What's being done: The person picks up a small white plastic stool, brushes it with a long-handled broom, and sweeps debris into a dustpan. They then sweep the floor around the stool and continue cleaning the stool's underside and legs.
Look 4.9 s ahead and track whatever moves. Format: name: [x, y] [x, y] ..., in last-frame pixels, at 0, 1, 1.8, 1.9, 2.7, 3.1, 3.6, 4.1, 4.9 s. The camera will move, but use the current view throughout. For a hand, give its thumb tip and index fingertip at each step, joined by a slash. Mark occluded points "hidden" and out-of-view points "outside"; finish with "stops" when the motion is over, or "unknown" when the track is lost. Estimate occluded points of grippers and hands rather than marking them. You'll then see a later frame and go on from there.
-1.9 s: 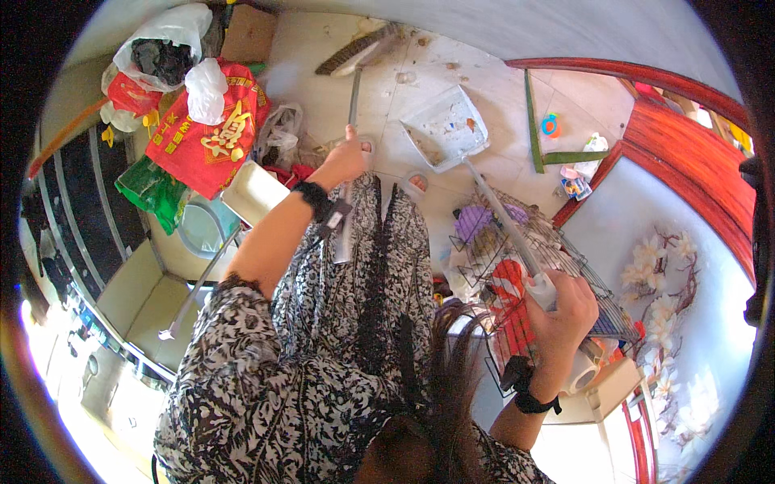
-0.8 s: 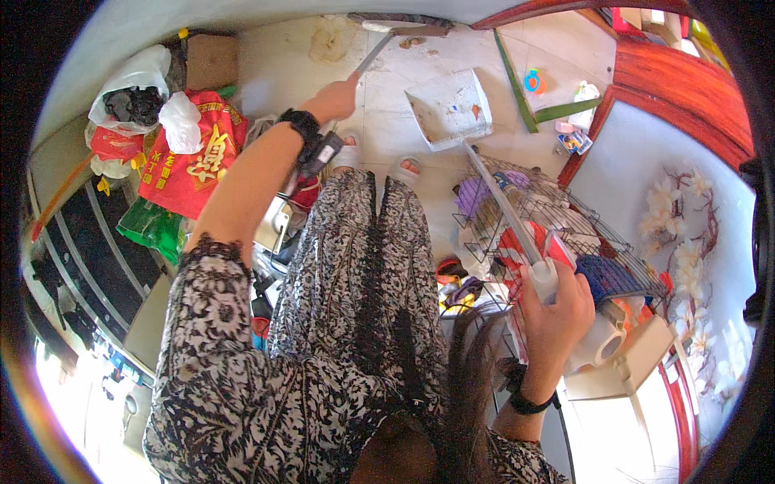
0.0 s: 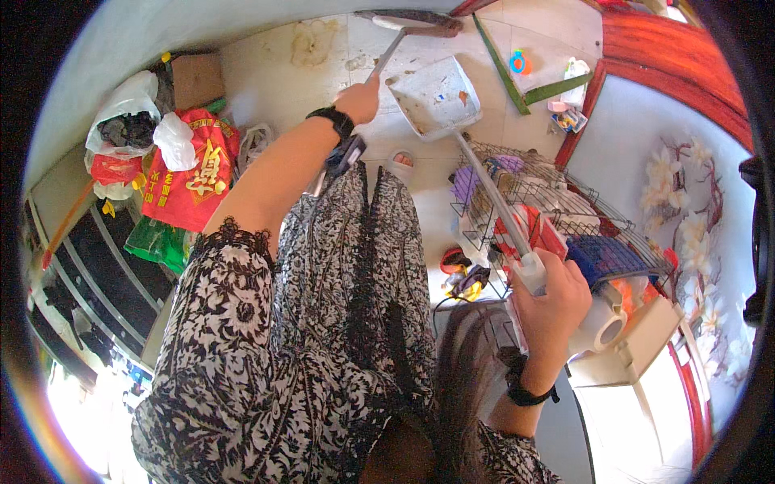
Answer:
long-handled broom: [386, 57] [328, 120] [385, 60] [386, 63] [285, 153] [334, 175] [306, 196] [281, 137] [302, 135]
white long-handled dustpan: [435, 99] [384, 122] [408, 118] [410, 118] [382, 229] [366, 229] [370, 227] [371, 197] [374, 184]
left hand: [365, 100]/[369, 81] [333, 182]/[322, 151] [367, 101]/[371, 75] [369, 104]/[372, 77] [273, 204]/[275, 173] [336, 238]/[339, 218] [295, 251]/[297, 215] [279, 188]/[278, 156] [290, 196]/[289, 157]
right hand: [514, 272]/[537, 255] [513, 254]/[531, 229] [487, 287]/[509, 268] [488, 284]/[510, 266] [462, 342]/[479, 335] [448, 338]/[462, 330] [457, 344]/[471, 342] [457, 340]/[471, 337] [448, 331]/[462, 329]

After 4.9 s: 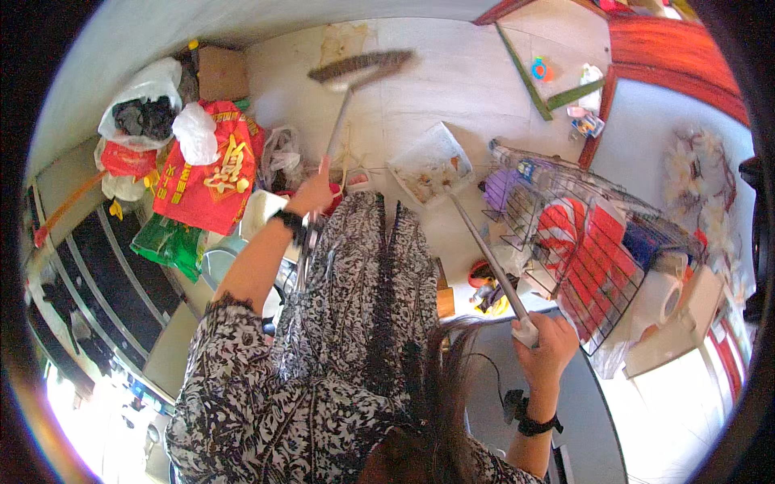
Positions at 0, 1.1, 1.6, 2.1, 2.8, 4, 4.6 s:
long-handled broom: [335, 131] [412, 108] [492, 53] [415, 123] [439, 110] [389, 211] [350, 69]
white long-handled dustpan: [431, 166] [498, 198] [499, 185] [503, 203] [481, 214] [479, 239] [469, 216]
long tapered green leaf: [523, 73] [554, 123] [536, 112] [547, 133] [525, 137] stops
left hand: [321, 195]/[321, 154] [367, 134]/[397, 110] [477, 81]/[475, 59] [362, 155]/[387, 127] [401, 126]/[423, 113] [360, 258]/[373, 225] [339, 110]/[343, 81]
right hand: [516, 325]/[532, 319] [506, 365]/[523, 353] [507, 351]/[521, 345] [509, 352]/[526, 346] [504, 368]/[518, 363] [511, 347]/[525, 348] [511, 348]/[524, 348]

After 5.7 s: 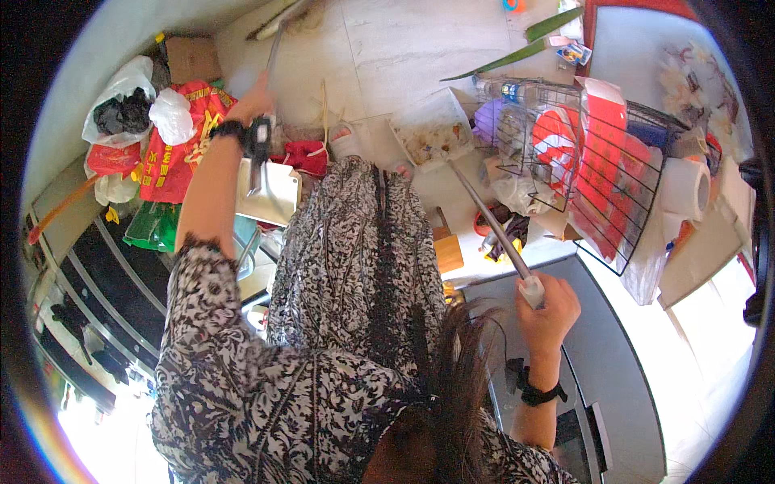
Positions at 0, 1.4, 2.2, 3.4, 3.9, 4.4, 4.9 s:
long-handled broom: [271, 60] [417, 96] [362, 170] [270, 137] [351, 130] [322, 130] [357, 145]
white long-handled dustpan: [434, 132] [430, 135] [436, 174] [429, 121] [426, 120] stops
left hand: [270, 104]/[271, 78] [376, 124]/[395, 107] [328, 219]/[340, 181] [256, 186]/[259, 148] [360, 181]/[356, 156] [308, 183]/[317, 142] [357, 199]/[357, 172]
right hand: [520, 282]/[536, 279] [512, 339]/[523, 319] [543, 398]/[560, 390] [546, 297]/[563, 288] [534, 249]/[551, 240] [539, 254]/[553, 244] [534, 252]/[548, 239]

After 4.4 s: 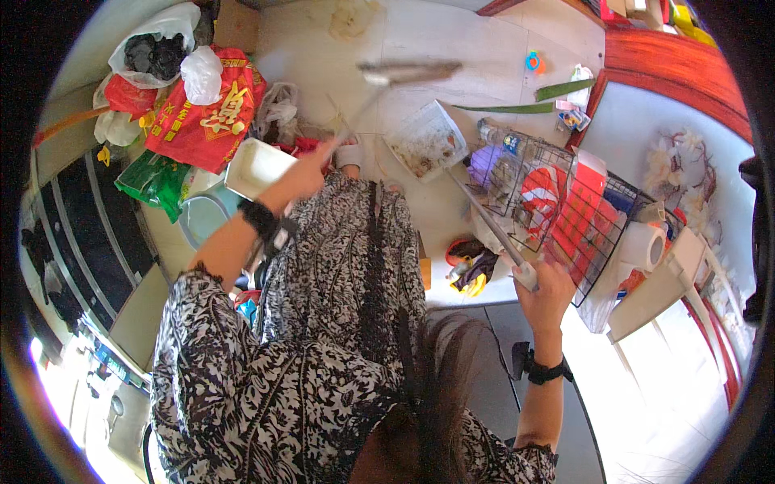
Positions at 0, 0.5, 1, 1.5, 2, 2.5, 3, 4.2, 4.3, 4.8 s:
long-handled broom: [346, 127] [368, 150] [322, 118] [311, 147] [304, 147] [379, 150] [396, 132] [382, 142] [376, 151] [370, 162]
white long-handled dustpan: [426, 142] [427, 140] [427, 140] [435, 158] [423, 158] stops
thin pale stalk scraps: [339, 117] [339, 117] [339, 117] [339, 117] [339, 117] [339, 117] [339, 117] [326, 147] [329, 153] [327, 156]
left hand: [319, 172]/[339, 136] [357, 198]/[361, 175] [314, 167]/[314, 128] [309, 199]/[303, 170] [308, 197]/[297, 169] [386, 199]/[375, 163] [384, 188]/[390, 172] [330, 158]/[326, 160] [326, 162]/[323, 164] [327, 170]/[326, 169]
right hand: [518, 272]/[530, 265] [516, 267]/[529, 259] [521, 273]/[534, 267] [511, 307]/[518, 290] [500, 293]/[507, 272] [501, 301]/[535, 263] [391, 148]/[387, 155] [398, 220]/[399, 217] [394, 219]/[393, 218] [388, 208]/[389, 208]

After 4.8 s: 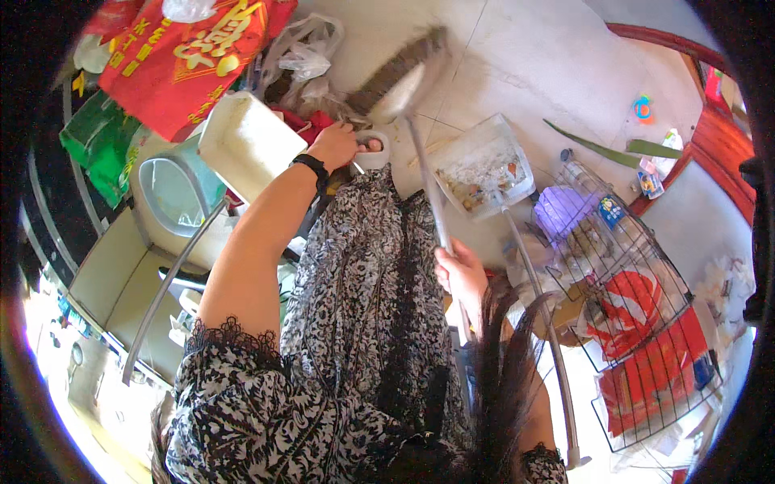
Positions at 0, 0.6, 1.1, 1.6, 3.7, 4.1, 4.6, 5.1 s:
long-handled broom: [425, 169] [442, 236] [544, 241] [470, 270] [433, 318] [432, 111] [410, 314] [571, 139]
white long-handled dustpan: [483, 169] [483, 169] hidden hidden [496, 215] [497, 211] [515, 205] [502, 227]
left hand: [349, 152]/[348, 149] [335, 262]/[341, 252] [287, 471]/[284, 461] [214, 450]/[219, 467] [416, 356]/[417, 339] [413, 182]/[402, 148] [374, 354]/[390, 313] [486, 195]/[522, 133]
right hand: [435, 251]/[433, 246] [454, 297]/[458, 280] [549, 288]/[553, 303] [507, 305]/[518, 319] [549, 435]/[566, 435] [546, 446]/[559, 451] [537, 442]/[550, 447] [491, 475]/[498, 477]

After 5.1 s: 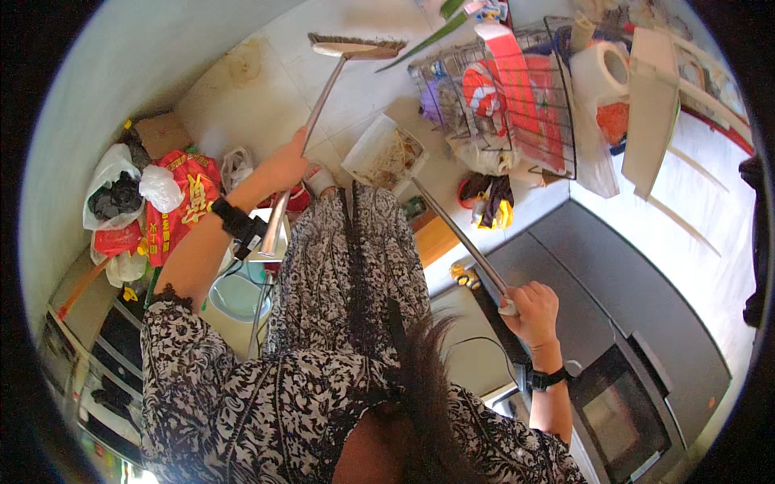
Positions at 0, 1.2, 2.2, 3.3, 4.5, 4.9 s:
long-handled broom: [315, 115] [339, 183] [298, 171] [250, 210] [245, 119] [285, 43]
white long-handled dustpan: [385, 157] [416, 188] [396, 170] [304, 146] outside hidden
left hand: [305, 163]/[302, 134] [315, 235]/[318, 204] [277, 228]/[275, 196] [259, 273]/[254, 235] [244, 168]/[239, 166] [270, 49]/[256, 53]
right hand: [506, 299]/[512, 296] [477, 290]/[486, 294] [476, 286]/[486, 289] [414, 205]/[429, 186] [589, 123]/[590, 109] [605, 123]/[605, 108]

